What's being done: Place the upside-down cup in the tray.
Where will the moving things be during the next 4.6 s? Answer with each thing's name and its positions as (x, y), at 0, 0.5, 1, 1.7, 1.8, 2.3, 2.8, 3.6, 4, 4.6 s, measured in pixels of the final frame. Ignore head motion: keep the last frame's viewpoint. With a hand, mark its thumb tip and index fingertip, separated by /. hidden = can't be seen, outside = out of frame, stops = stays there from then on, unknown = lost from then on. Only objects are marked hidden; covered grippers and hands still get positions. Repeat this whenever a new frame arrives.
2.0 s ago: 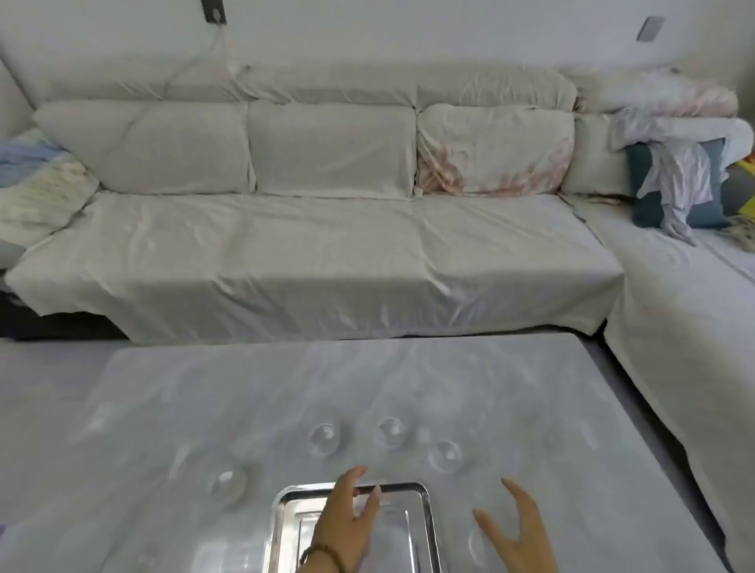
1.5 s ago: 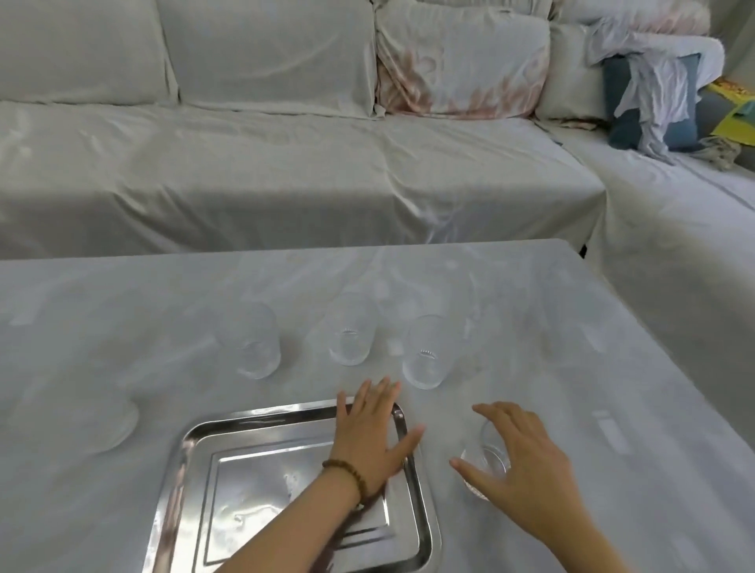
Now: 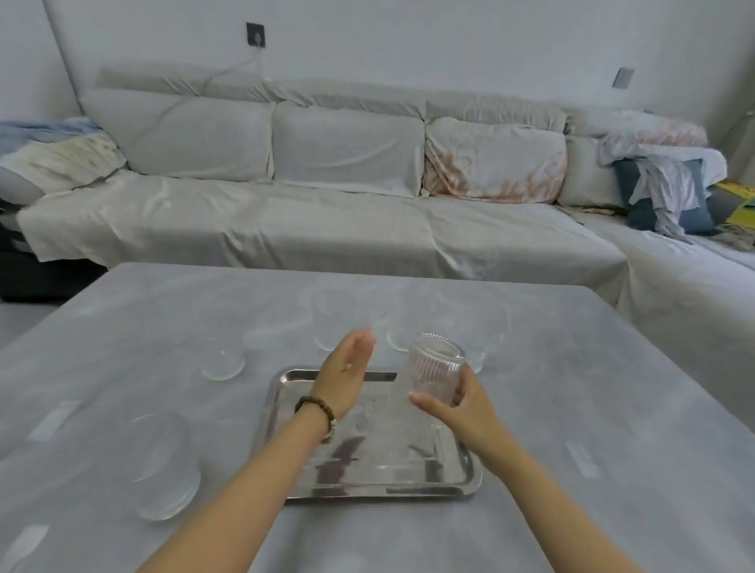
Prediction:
ribbed clear glass cup: (433, 372) (432, 384) (428, 387) (423, 392) stops
ribbed clear glass cup: (407, 323) (407, 323) (407, 323) (407, 323) (407, 323) (407, 323) (381, 286) (367, 377) (376, 382) (376, 392)
left hand: (375, 331)/(377, 329) (380, 401)/(364, 364) (376, 400)/(362, 364) (355, 301)/(340, 280) (355, 303)/(336, 281) (354, 300)/(334, 280) (357, 272)/(369, 271) (387, 375)/(361, 342) (398, 380)/(376, 347) (329, 320)/(299, 289)
right hand: (408, 401)/(428, 363) (408, 404)/(438, 357) (405, 404)/(434, 357) (394, 303)/(414, 278) (389, 303)/(412, 280) (389, 301)/(413, 283) (403, 274)/(385, 276) (410, 367)/(411, 344) (411, 366)/(412, 344) (378, 302)/(377, 289)

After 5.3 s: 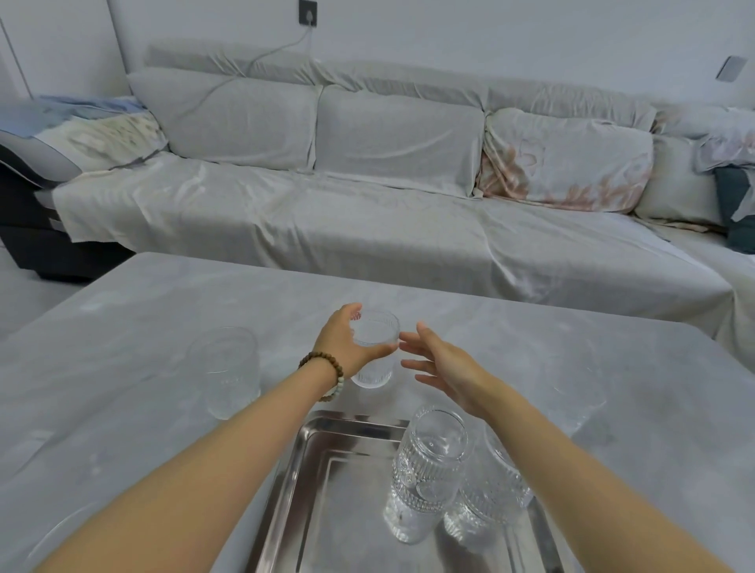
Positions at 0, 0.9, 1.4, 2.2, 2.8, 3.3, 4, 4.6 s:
ribbed clear glass cup: (374, 348) (351, 387) (355, 460) (351, 467) (356, 450) stops
ribbed clear glass cup: (65, 538) (65, 538) (65, 538) (65, 538) outside (235, 516) (356, 563) (345, 554)
left hand: (398, 341)/(360, 301) (296, 388)/(315, 374) (288, 465)/(300, 432) (299, 457)/(313, 427) outside/(138, 478) (184, 493)/(185, 431) (256, 528)/(257, 477) (262, 534)/(278, 498)
right hand: (417, 323)/(399, 332) (364, 375)/(383, 337) (335, 463)/(363, 394) (330, 433)/(352, 382) (202, 543)/(235, 494) (288, 535)/(267, 488) outside/(358, 488) outside/(327, 494)

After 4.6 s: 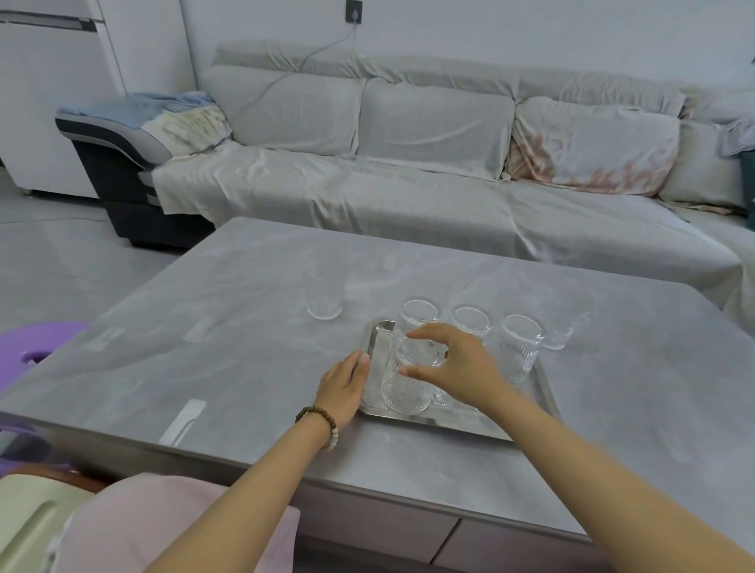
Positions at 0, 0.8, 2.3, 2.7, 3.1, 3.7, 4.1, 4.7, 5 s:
ribbed clear glass cup: (323, 291) (323, 291) (458, 240) (510, 313) (484, 368) (468, 382) stops
left hand: (367, 354)/(368, 350) (320, 296)/(311, 288) (436, 217)/(427, 221) (441, 316)/(436, 294) (439, 338)/(428, 311) (439, 338)/(428, 311) (438, 335)/(431, 312) (535, 282)/(519, 270) (587, 308)/(559, 279)
right hand: (398, 369)/(405, 333) (383, 284)/(380, 278) (480, 223)/(458, 233) (531, 296)/(532, 281) (472, 359)/(487, 319) (448, 378)/(459, 338) (458, 369)/(462, 336) (606, 299)/(596, 300) (602, 305)/(579, 309)

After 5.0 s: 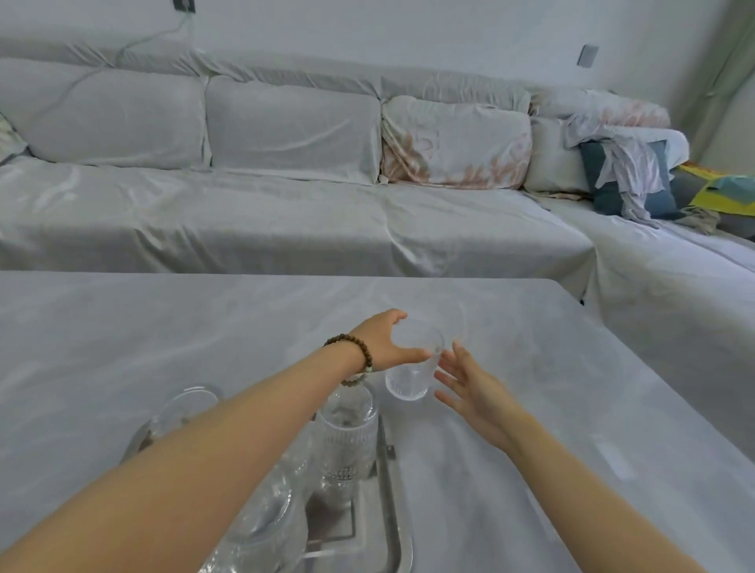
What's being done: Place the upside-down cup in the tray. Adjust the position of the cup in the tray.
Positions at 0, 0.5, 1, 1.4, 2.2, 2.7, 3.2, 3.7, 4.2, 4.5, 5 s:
ribbed clear glass cup: (181, 537) (181, 537) (181, 537) (181, 537) (181, 537) (181, 537) (181, 537) (165, 530) (147, 537) (128, 567) (128, 567)
ribbed clear glass cup: (413, 360) (420, 337) (370, 329) (364, 438) (346, 528) (341, 532) (349, 515) (345, 510) (334, 512) (316, 542) (316, 542)
left hand: (433, 353)/(406, 313) (439, 333)/(409, 288) (334, 316)/(334, 297) (276, 427)/(287, 376) (272, 480)/(275, 417) (275, 481)/(270, 410) outside/(135, 411) outside/(170, 437) outside/(169, 441) outside/(116, 416) (226, 547)/(240, 428)
right hand: (452, 344)/(431, 348) (454, 333)/(438, 322) (426, 334)/(397, 317) (404, 412)/(413, 360) (324, 530)/(332, 439) (316, 532)/(327, 447) (317, 571)/(383, 412) outside/(369, 419) outside/(359, 418) (302, 561)/(364, 398) (310, 551)/(261, 456)

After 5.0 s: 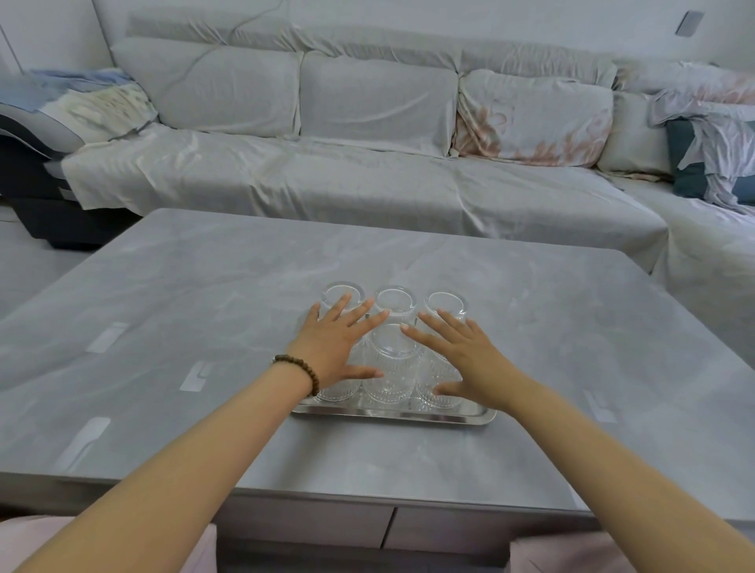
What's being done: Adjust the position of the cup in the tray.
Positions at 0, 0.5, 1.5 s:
left hand: (382, 372)/(386, 307) (383, 368)/(384, 306) (355, 306)/(341, 281)
right hand: (430, 389)/(405, 321) (428, 388)/(403, 322) (436, 322)/(449, 295)

